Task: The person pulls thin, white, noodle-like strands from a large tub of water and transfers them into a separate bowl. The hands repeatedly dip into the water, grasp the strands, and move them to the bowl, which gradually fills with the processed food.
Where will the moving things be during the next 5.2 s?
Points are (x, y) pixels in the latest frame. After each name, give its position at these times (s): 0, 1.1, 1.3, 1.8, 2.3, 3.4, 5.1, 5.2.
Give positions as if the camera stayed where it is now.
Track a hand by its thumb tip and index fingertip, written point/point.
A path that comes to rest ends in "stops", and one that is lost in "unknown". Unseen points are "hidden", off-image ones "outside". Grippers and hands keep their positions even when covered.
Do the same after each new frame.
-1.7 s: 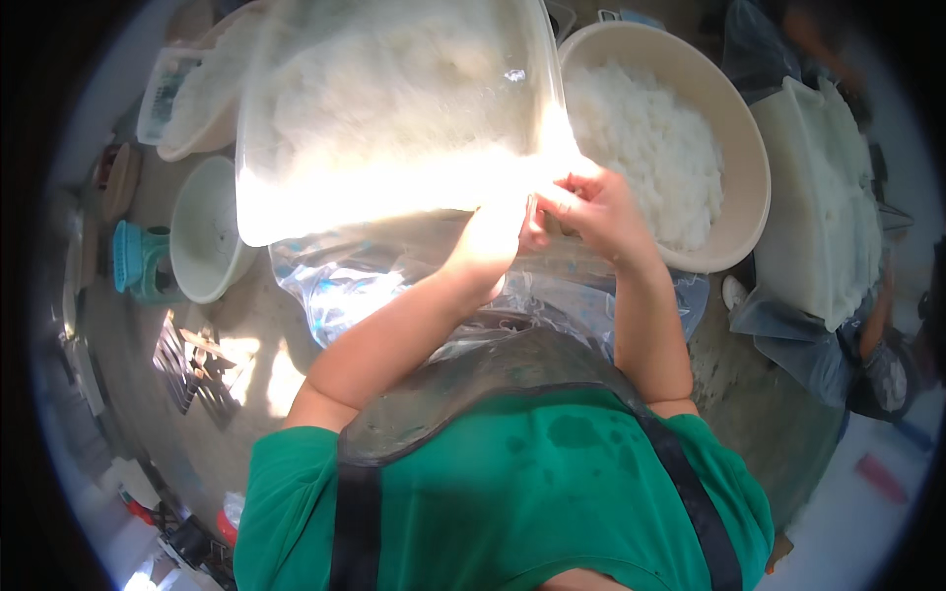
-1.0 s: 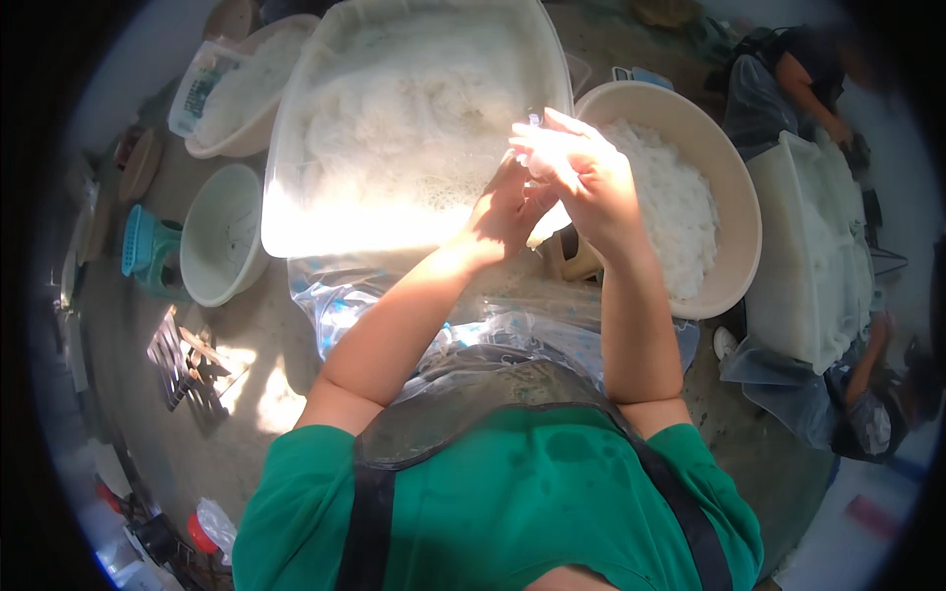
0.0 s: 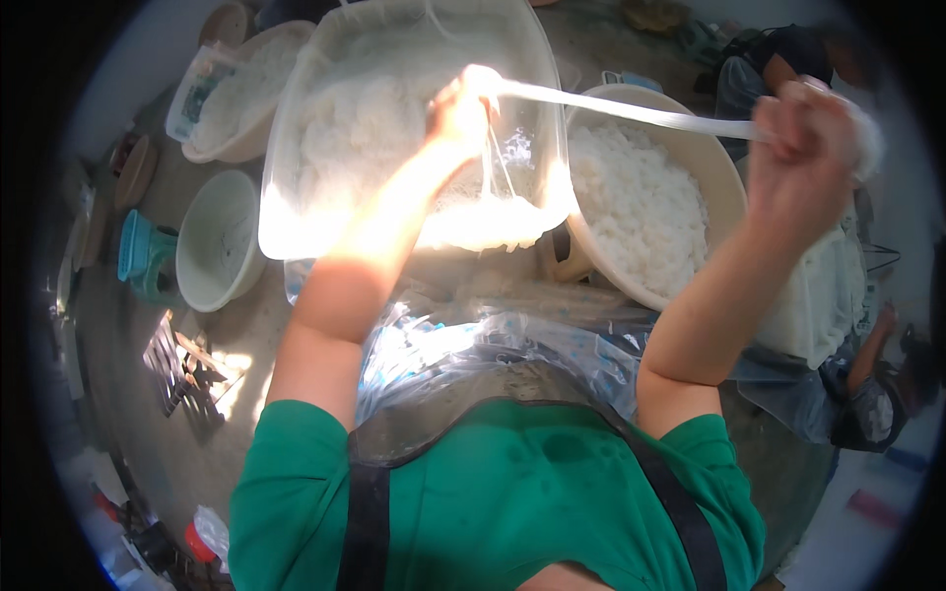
bunch of white noodle strands: (650, 115) (636, 97) (627, 128) hidden hidden hidden hidden hidden
bunch of white noodle strands: hidden hidden hidden (446, 250) (448, 247) (433, 150) (523, 163) (524, 163)
left hand: (483, 87)/(495, 82) (601, 150)/(593, 132) (537, 123)/(531, 111) (421, 248)/(433, 241) (443, 256)/(449, 250) (380, 102)/(390, 118) (520, 148)/(517, 144) (514, 137)/(510, 133)
right hand: (810, 111)/(803, 102) (650, 99)/(619, 95) (654, 106)/(663, 101) (554, 232)/(557, 230) (534, 251)/(538, 249) (549, 252)/(552, 251) (527, 166)/(514, 143) (526, 170)/(512, 148)

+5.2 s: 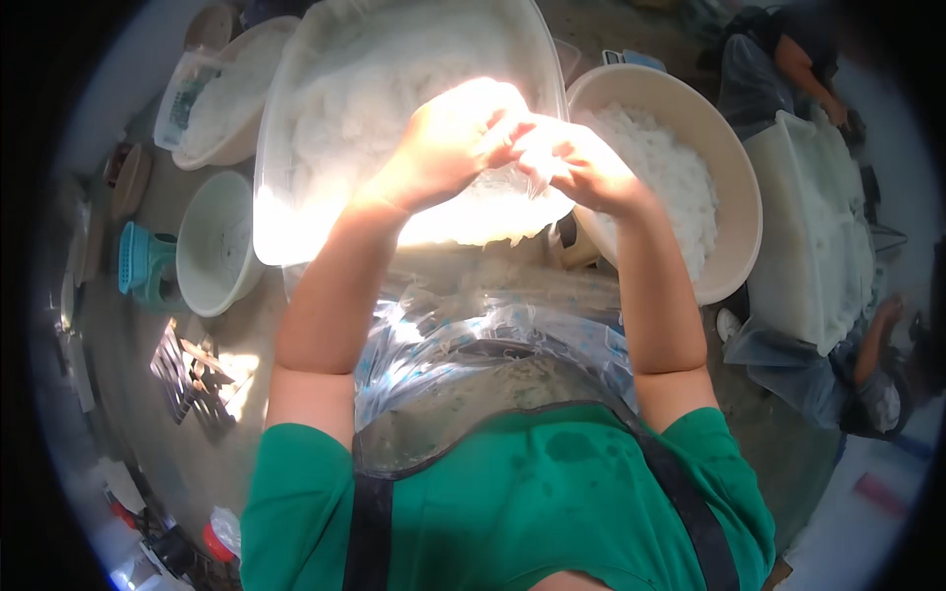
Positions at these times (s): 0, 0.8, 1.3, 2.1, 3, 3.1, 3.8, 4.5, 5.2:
bunch of white noodle strands: (525, 154) (549, 157) (568, 159) (521, 171) (673, 112) (681, 114) hidden hidden hidden
bunch of white noodle strands: hidden hidden hidden hidden (486, 180) (470, 169) (447, 250) (533, 140) (498, 247)
left hand: (512, 126)/(508, 121) (548, 194)/(545, 170) (551, 192)/(563, 203) (481, 179)/(504, 184) (474, 113)/(490, 132) (439, 90)/(442, 110) (433, 254)/(447, 249) (530, 89)/(520, 135) (485, 250)/(494, 252)
right hand: (528, 161)/(511, 138) (559, 148)/(535, 145) (580, 141)/(552, 133) (542, 189)/(540, 188) (688, 120)/(679, 119) (678, 119)/(664, 112) (547, 244)/(551, 238) (525, 174)/(538, 120) (557, 240)/(562, 238)

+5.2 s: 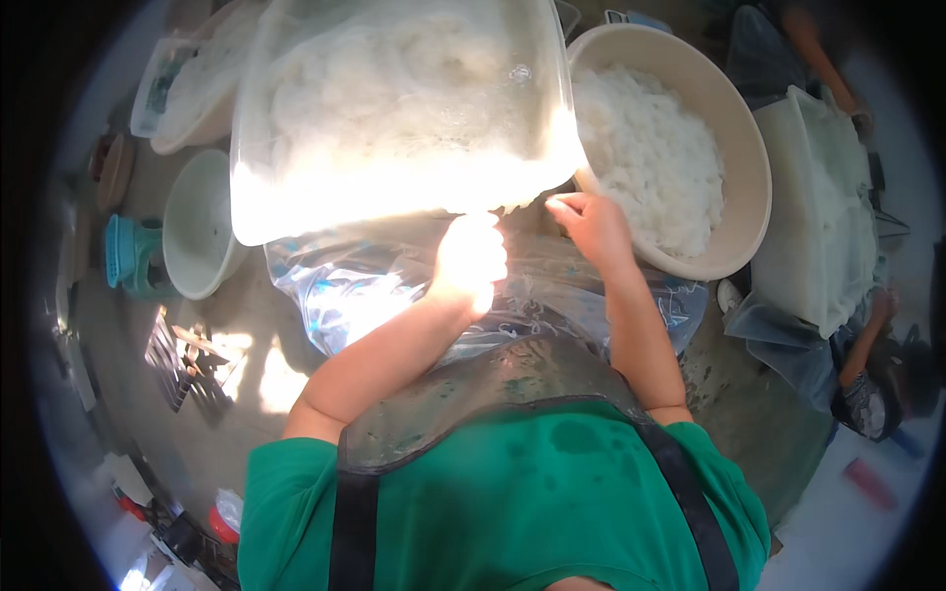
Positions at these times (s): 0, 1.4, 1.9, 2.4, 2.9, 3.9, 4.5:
bunch of white noodle strands: (491, 216) (554, 143) (534, 120) (549, 113) (567, 102) (524, 145) (605, 124)
left hand: (477, 219)/(486, 221) (540, 143)/(545, 168) (519, 160)/(502, 129) (542, 138)/(554, 149) (574, 164)/(557, 136) (505, 138)/(510, 141) (555, 172)/(568, 126)
right hand: (555, 207)/(560, 205) (581, 143)/(584, 136) (545, 84)/(534, 77) (567, 88)/(531, 76) (582, 86)/(569, 78) (546, 150)/(550, 147) (588, 131)/(578, 119)

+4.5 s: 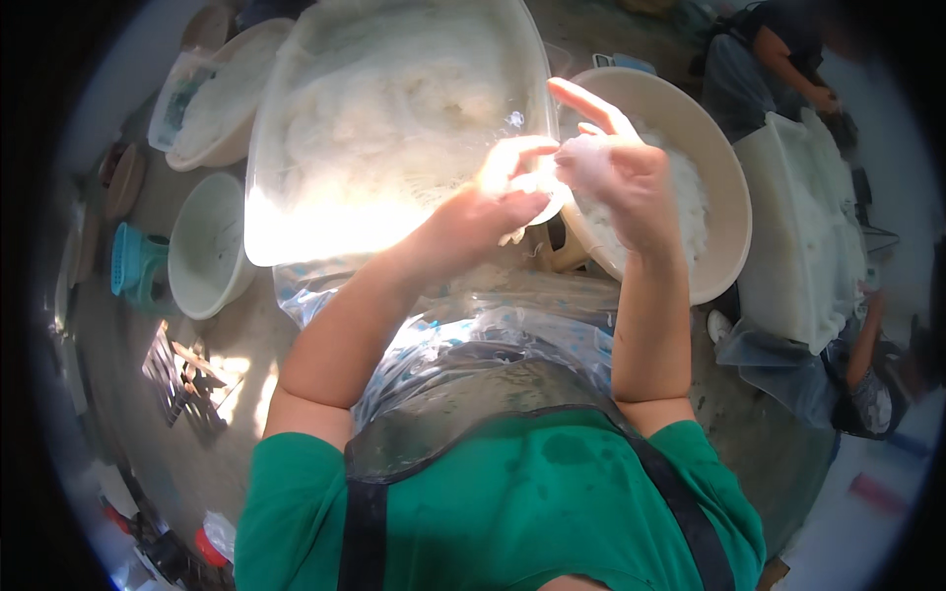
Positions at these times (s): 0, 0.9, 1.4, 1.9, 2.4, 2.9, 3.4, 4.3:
bunch of white noodle strands: hidden (479, 175) (353, 65) (447, 185) (438, 215) (483, 173) (529, 107) (492, 121)
left hand: (539, 203)/(551, 164) (429, 72)/(451, 63) (88, 134)/(98, 159) (428, 172)/(430, 173) (417, 170)/(420, 176) (419, 162)/(420, 170) (477, 165)/(464, 173) (520, 153)/(512, 100)
right hand: (565, 166)/(557, 157) (488, 210)/(490, 189) (549, 87)/(532, 100) (503, 206)/(497, 187) (479, 206)/(476, 195) (508, 134)/(512, 134) (589, 67)/(584, 68) (506, 117)/(486, 112)

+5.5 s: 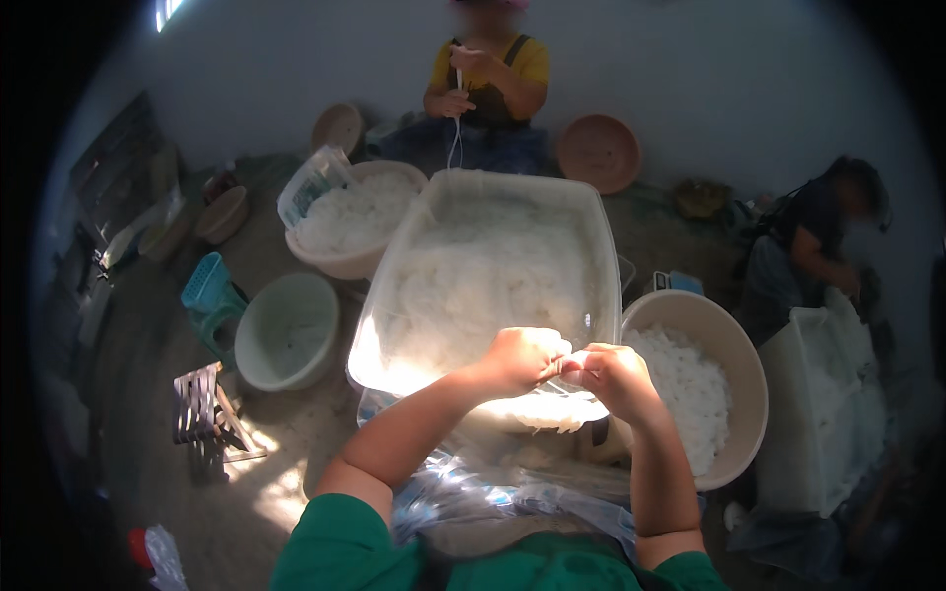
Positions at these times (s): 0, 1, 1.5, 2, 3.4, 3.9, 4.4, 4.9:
bunch of white noodle strands: (566, 365) (608, 350) (642, 354) (681, 342) hidden hidden hidden hidden
bunch of white noodle strands: hidden hidden hidden (544, 377) (553, 302) (515, 388) (538, 397) (569, 325)
left hand: (577, 364)/(555, 362) (543, 478)/(570, 461) (594, 365)/(605, 371) (529, 319)/(526, 335) (477, 235)/(489, 239) (509, 353)/(512, 356) (529, 389)/(550, 401) (567, 303)/(560, 321)
right hand: (573, 369)/(580, 372) (601, 352)/(601, 346) (674, 339)/(663, 336) (686, 350)/(677, 340) (623, 312)/(612, 302) (540, 415)/(550, 409) (552, 410)/(553, 402) (563, 354)/(553, 334)

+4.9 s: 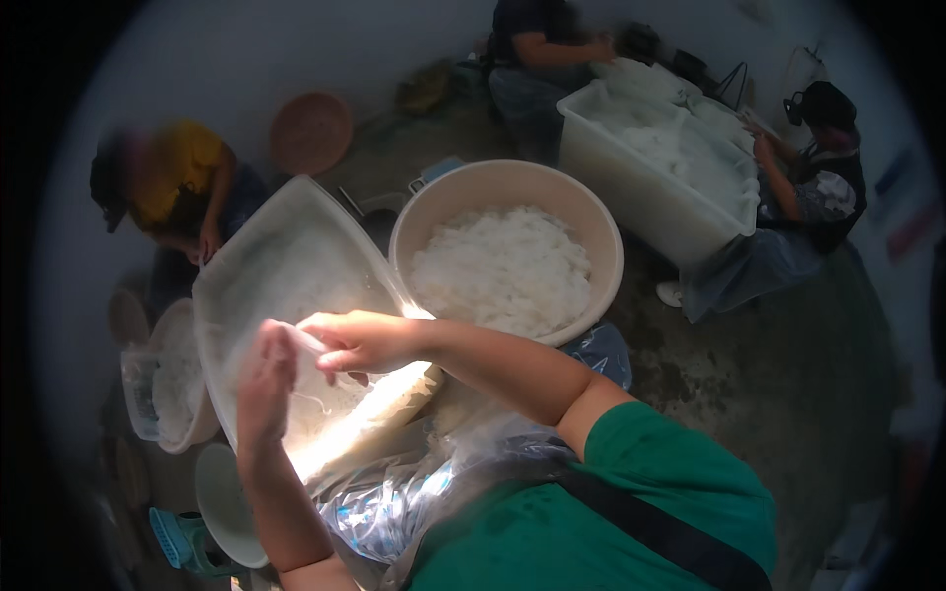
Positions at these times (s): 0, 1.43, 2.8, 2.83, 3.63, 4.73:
bunch of white noodle strands: (303, 340) (350, 337) (394, 320) (397, 325) hidden hidden
bunch of white noodle strands: hidden hidden hidden hidden (346, 365) (321, 340)
left hand: (275, 333)/(291, 347) (342, 346)/(355, 364) (388, 370)/(396, 366) (380, 364)/(389, 364) (322, 379)/(342, 378) (300, 338)/(300, 338)
right hand: (324, 364)/(308, 355) (352, 319)/(346, 328) (389, 229)/(376, 235) (387, 233)/(375, 239) (358, 365)/(344, 350) (328, 346)/(329, 353)

